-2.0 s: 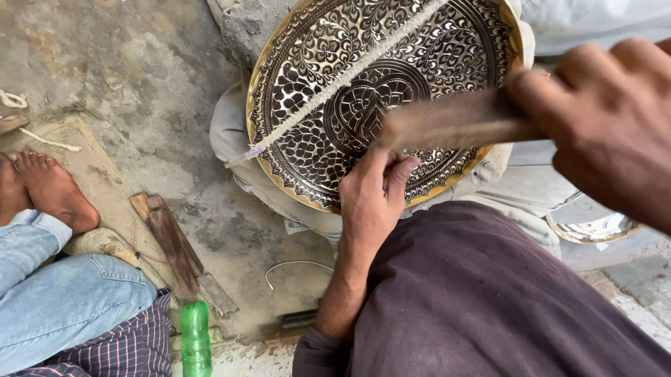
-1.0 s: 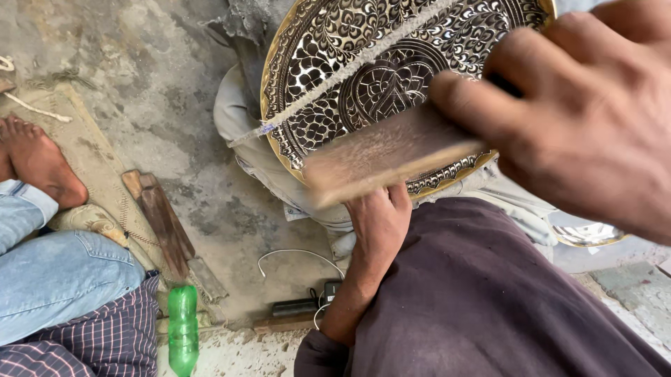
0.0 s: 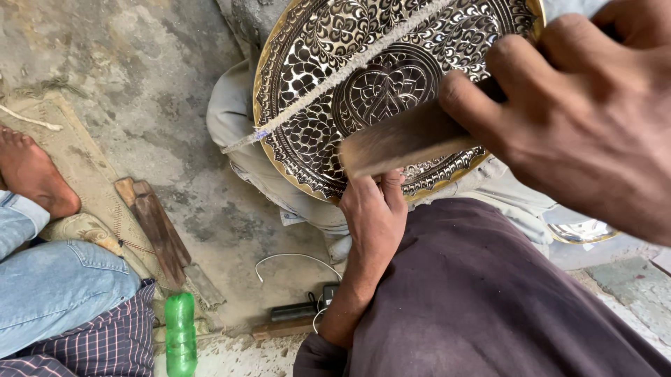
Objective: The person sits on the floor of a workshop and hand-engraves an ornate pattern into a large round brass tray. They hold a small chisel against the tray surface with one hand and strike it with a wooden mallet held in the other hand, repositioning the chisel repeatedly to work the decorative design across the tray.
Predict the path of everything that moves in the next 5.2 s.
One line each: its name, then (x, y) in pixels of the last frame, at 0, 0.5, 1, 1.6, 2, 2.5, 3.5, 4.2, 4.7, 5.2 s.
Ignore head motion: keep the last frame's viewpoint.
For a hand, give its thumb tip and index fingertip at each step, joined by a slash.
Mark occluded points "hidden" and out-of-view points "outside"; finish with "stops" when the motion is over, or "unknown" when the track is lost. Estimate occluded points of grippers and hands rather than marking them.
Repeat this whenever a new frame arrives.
wooden mallet stick: (446, 126) (413, 142) (551, 96) (609, 100) (587, 112) (597, 184) (478, 98) (574, 147) (594, 128) (591, 126)
small chisel: hidden hidden (257, 202) (220, 183) (241, 128) (262, 154) (204, 70) (234, 161) (196, 114) (243, 169)
engraved round brass tray: (395, 84) (395, 84) (395, 84) (395, 84) (395, 84) (421, 99) (360, 57) (369, 84) stops
thick white rope: (341, 73) (341, 73) (341, 73) (341, 73) (341, 73) (393, 89) (325, 40) (341, 27) (322, 46) (330, 77)
left hand: (396, 166)/(387, 166) (396, 167)/(391, 168) (263, 196)/(254, 198) (218, 166)/(214, 167) (249, 110)/(250, 102) (276, 132)/(265, 137) (219, 37)/(215, 46) (239, 139)/(221, 129) (200, 91)/(194, 86) (246, 148)/(243, 151)
right hand: (484, 113)/(461, 81) (472, 116)/(450, 67) (559, 136)/(568, 84) (547, 103)/(575, 86) (528, 117)/(551, 93) (528, 189)/(549, 153) (446, 134)/(443, 71) (565, 93)/(592, 57) (581, 80)/(596, 37) (574, 99)/(589, 63)

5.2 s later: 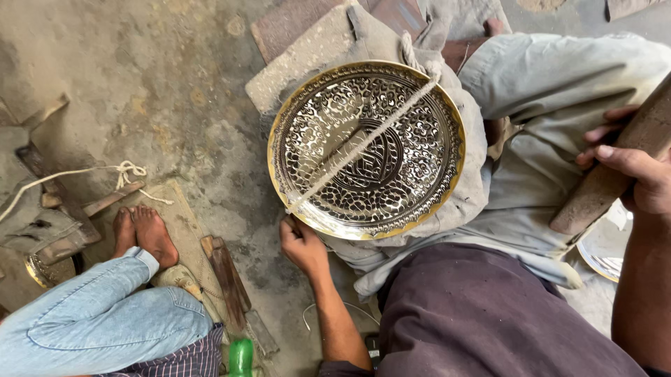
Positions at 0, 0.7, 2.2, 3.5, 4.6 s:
wooden mallet stick: (624, 157) (499, 78) (609, 93) (519, 103) (524, 147)
small chisel: (295, 226) (286, 198) (419, 167) (420, 168) (420, 174)
engraved round brass tray: (367, 150) (391, 145) (386, 138) stops
thick white rope: (364, 145) (359, 112) (344, 109) stops
left hand: (297, 209)/(295, 211) (293, 189)/(292, 179) (432, 176)/(416, 153) (432, 178)/(419, 157) (431, 181)/(423, 157)
right hand: (592, 134)/(602, 99) (466, 102)/(438, 50) (590, 132)/(613, 73) (556, 129)/(553, 79) (588, 144)/(565, 110)

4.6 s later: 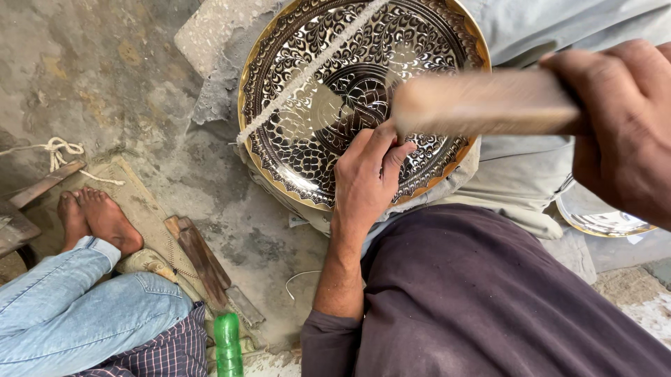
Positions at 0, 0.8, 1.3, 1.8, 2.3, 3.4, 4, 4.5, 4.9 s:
wooden mallet stick: (508, 103) (506, 86) (513, 63) (557, 51) (491, 79) (502, 97) (499, 94) (481, 101) (477, 54)
small chisel: (399, 136) (386, 133) (395, 128) (394, 130) (395, 130) (398, 133) (394, 135) (361, 141) (378, 134)
left hand: (411, 143)/(402, 117) (404, 141)/(388, 121) (408, 140)/(396, 115) (406, 141)/(395, 118) (406, 141)/(396, 118) (408, 142)/(401, 115) (407, 143)/(396, 119) (389, 142)/(375, 136) (399, 139)/(384, 130)
right hand: (575, 96)/(555, 58) (577, 80)/(559, 22) (602, 68)/(569, 22) (566, 92)/(518, 58) (551, 96)/(523, 22) (565, 101)/(535, 55) (553, 93)/(531, 48) (563, 84)/(519, 39) (528, 86)/(482, 43)

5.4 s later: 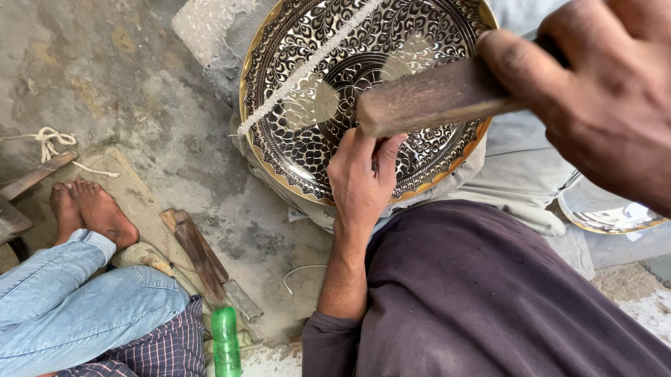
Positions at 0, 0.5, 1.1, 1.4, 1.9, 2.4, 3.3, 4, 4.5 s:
wooden mallet stick: (467, 92) (478, 78) (476, 79) (475, 101) (446, 108) (408, 119) (393, 129) (392, 130) (381, 139)
small chisel: hidden hidden (385, 129) (374, 142) (356, 163) hidden hidden hidden hidden
left hand: (402, 134)/(387, 121) (402, 135)/(387, 123) (401, 136)/(387, 121) (399, 138)/(384, 124) (377, 146)/(360, 137) (381, 147)/(369, 148) (379, 145)/(370, 143) (383, 147)/(369, 138) (383, 151)/(373, 148)
right hand: (545, 74)/(509, 23) (547, 84)/(512, 26) (551, 87)/(515, 36) (556, 86)/(517, 45) (546, 89)/(500, 45) (462, 106)/(418, 52) (482, 100)/(428, 53) (469, 106)/(428, 56) (460, 109)/(411, 61)

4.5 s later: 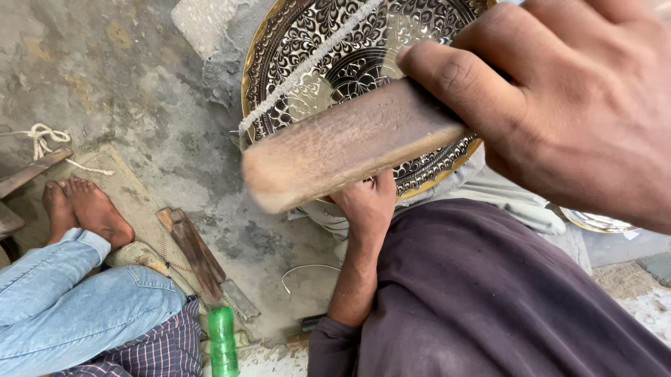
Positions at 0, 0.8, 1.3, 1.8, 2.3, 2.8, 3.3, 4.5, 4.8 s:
wooden mallet stick: (383, 136) (471, 109) (579, 89) (555, 93) (536, 98) (546, 108) (516, 83) (498, 66) (500, 67)
small chisel: hidden hidden (269, 207) (283, 194) (287, 186) (293, 157) (360, 117) (372, 112) (375, 113)
left hand: (382, 150)/(372, 147) (375, 143)/(366, 147) (289, 196)/(263, 195) (300, 187)/(278, 182) (299, 185)/(283, 176) (311, 158)/(294, 144) (376, 125)/(365, 97) (387, 125)/(378, 105) (390, 125)/(380, 102)
right hand: (462, 107)/(414, 57) (457, 106)/(447, 58) (541, 96)/(572, 74) (509, 100)/(535, 64) (497, 109)/(522, 69) (505, 121)/(528, 100) (563, 124)/(565, 57) (572, 82)/(528, 30) (587, 89)/(537, 33)

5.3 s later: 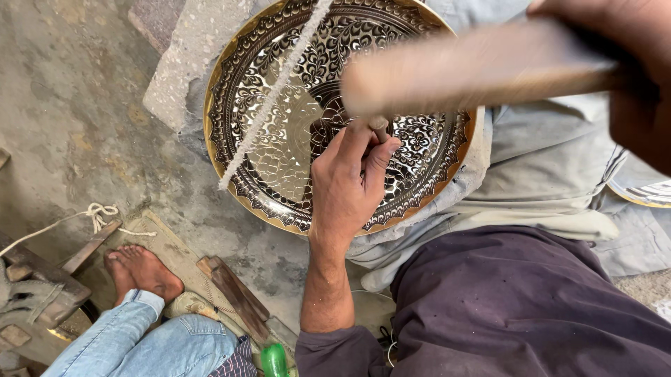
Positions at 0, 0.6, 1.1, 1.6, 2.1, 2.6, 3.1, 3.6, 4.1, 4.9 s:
wooden mallet stick: (508, 65) (509, 55) (522, 76) (541, 29) (518, 80) (521, 71) (539, 77) (501, 96) (473, 71) (480, 89)
small chisel: (381, 130) (386, 128) (392, 132) (381, 133) (386, 141) (390, 130) (365, 141) (382, 165) (391, 162) (391, 163)
left hand: (397, 138)/(382, 118) (400, 138)/(387, 123) (402, 138)/(391, 111) (398, 140)/(383, 115) (402, 143)/(387, 120) (402, 139)/(391, 115) (379, 146)/(365, 127) (402, 177)/(383, 155) (408, 177)/(388, 156) (407, 179)/(389, 159)
right hand: (628, 60)/(554, 11) (639, 77)/(587, 21) (634, 75)/(591, 21) (617, 80)/(581, 26) (615, 81)/(585, 22) (613, 86)/(593, 27) (602, 89)/(586, 30) (578, 91)/(536, 46) (555, 98)/(487, 44) (548, 100)/(509, 48)

